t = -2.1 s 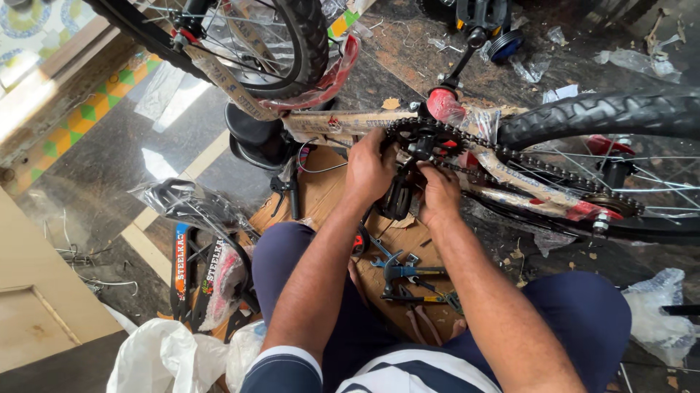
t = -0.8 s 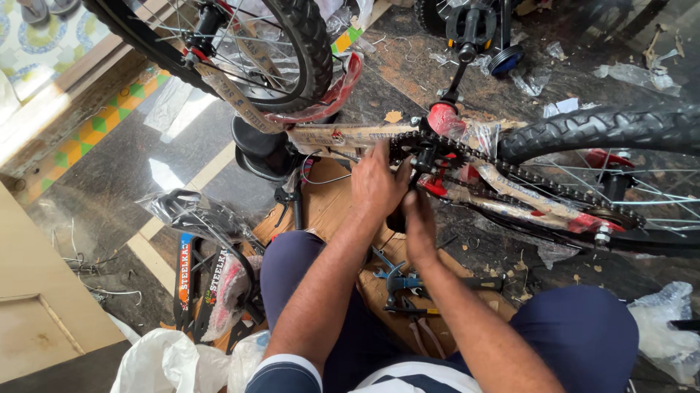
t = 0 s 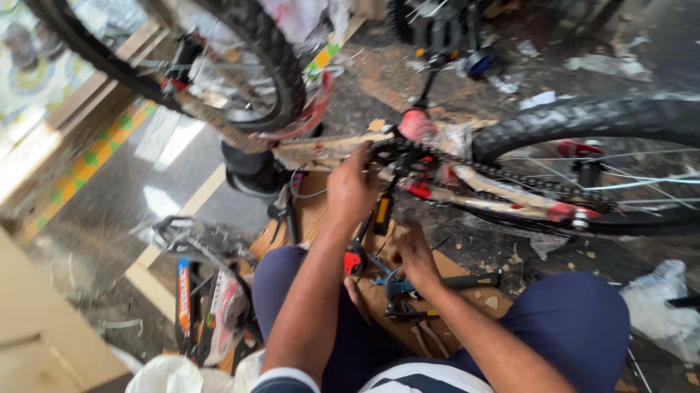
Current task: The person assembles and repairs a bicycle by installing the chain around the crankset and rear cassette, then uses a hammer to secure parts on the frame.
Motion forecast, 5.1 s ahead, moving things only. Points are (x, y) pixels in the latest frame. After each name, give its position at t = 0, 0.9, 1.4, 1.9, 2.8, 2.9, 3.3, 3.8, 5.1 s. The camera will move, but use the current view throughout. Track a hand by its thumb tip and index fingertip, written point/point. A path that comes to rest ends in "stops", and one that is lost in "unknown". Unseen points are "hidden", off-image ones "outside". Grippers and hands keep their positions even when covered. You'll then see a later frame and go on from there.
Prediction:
small red and cream bicycle: (427, 151) (415, 143) (420, 151) (415, 155) (393, 152) stops
bicycle chain: (487, 171) (488, 165) (488, 165) (488, 165) (437, 181) (418, 189) (417, 184) (438, 180) (442, 169)
left hand: (375, 168)/(368, 142) (414, 193)/(418, 182) (415, 200)/(418, 192) (417, 209)/(420, 204) (416, 193)/(413, 195) (402, 205)/(398, 206) (401, 201)/(402, 195) (411, 201)/(419, 195) (423, 190)/(417, 182)
right hand: (399, 233)/(403, 217) (569, 211)/(553, 218) (585, 220)/(576, 226) (582, 224)/(571, 229) (590, 229)/(564, 227) (586, 226)/(569, 226) (592, 234)/(566, 231) (585, 230)/(573, 233) (579, 229)/(564, 231)

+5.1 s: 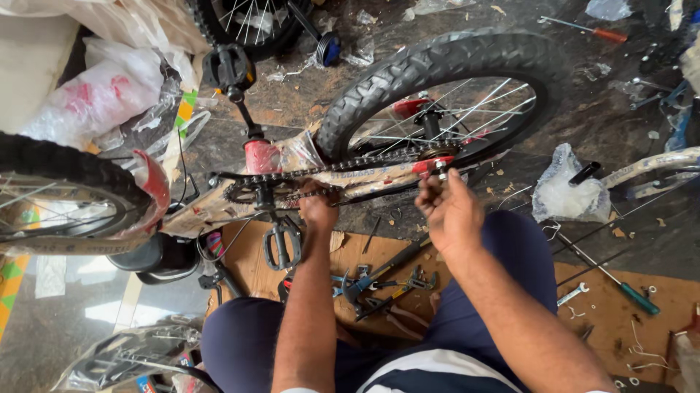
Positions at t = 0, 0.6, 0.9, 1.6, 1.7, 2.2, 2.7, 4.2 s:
bicycle chain: (341, 166) (344, 169) (341, 168) (337, 169) (337, 170) (338, 168) (337, 168) (305, 157)
left hand: (336, 191)/(327, 187) (342, 190)/(329, 186) (339, 190)/(327, 190) (337, 191)/(328, 188) (336, 191)/(329, 188) (334, 191)/(327, 192) (333, 188)/(328, 183) (365, 240)/(355, 229)
right hand: (447, 173)/(440, 179) (450, 177)/(445, 181) (449, 175)/(451, 180) (450, 176)/(438, 184) (446, 177)/(439, 184) (450, 175)/(451, 175) (419, 180)/(441, 189) (405, 263)/(405, 259)

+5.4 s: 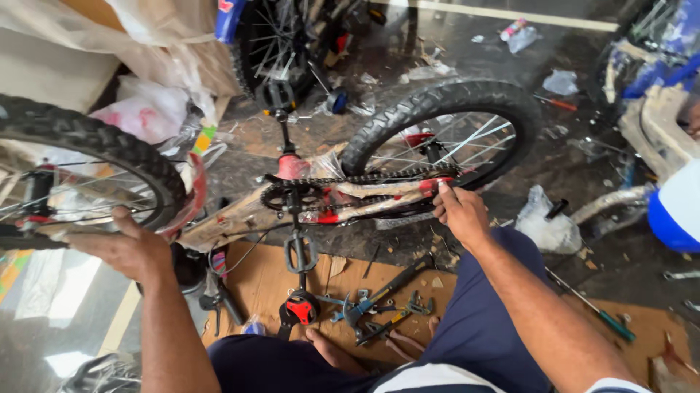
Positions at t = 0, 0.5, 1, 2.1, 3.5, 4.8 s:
small red and cream bicycle: (308, 186) (285, 193) (269, 192) stops
left hand: (122, 211)/(68, 235) (87, 178)/(73, 179) (204, 285)/(181, 282) (259, 297)/(245, 296) (268, 303)/(253, 304) (272, 309)/(260, 309)
right hand: (445, 185)/(436, 202) (414, 228)/(407, 246) (506, 159)/(495, 164) (407, 171)/(402, 171) (414, 169)/(398, 152) (413, 170)/(402, 159)

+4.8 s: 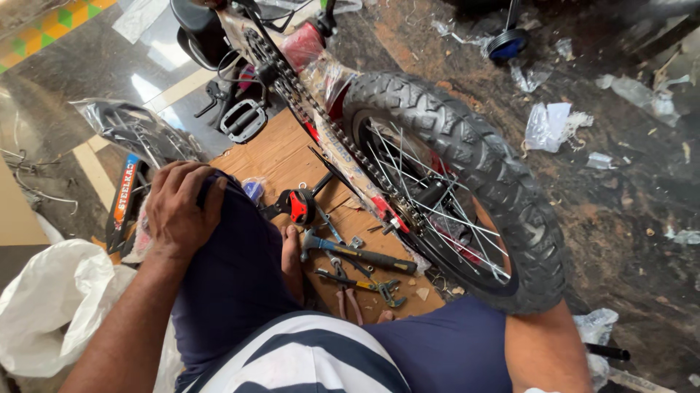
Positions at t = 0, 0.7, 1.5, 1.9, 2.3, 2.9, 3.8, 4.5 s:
silver socket wrench: (330, 226) (330, 226) (330, 226) (369, 225) (349, 219) (314, 254) (302, 184) (378, 219)
small silver axle nut: hidden hidden (415, 306) (409, 310) (386, 300) hidden hidden hidden
left hand: (222, 177)/(211, 168) (261, 191)/(256, 178) (367, 228)/(361, 221) (353, 240)/(354, 237) (355, 216)/(352, 215) (330, 310)/(347, 307) (391, 198)/(380, 196) (385, 207)/(382, 183)
right hand: (484, 178)/(484, 155) (567, 206)/(572, 187) (413, 317)/(422, 310) (412, 321)/(417, 316) (390, 310)/(396, 301) (386, 261)/(376, 252) (399, 245)/(403, 245) (426, 274)/(422, 299)

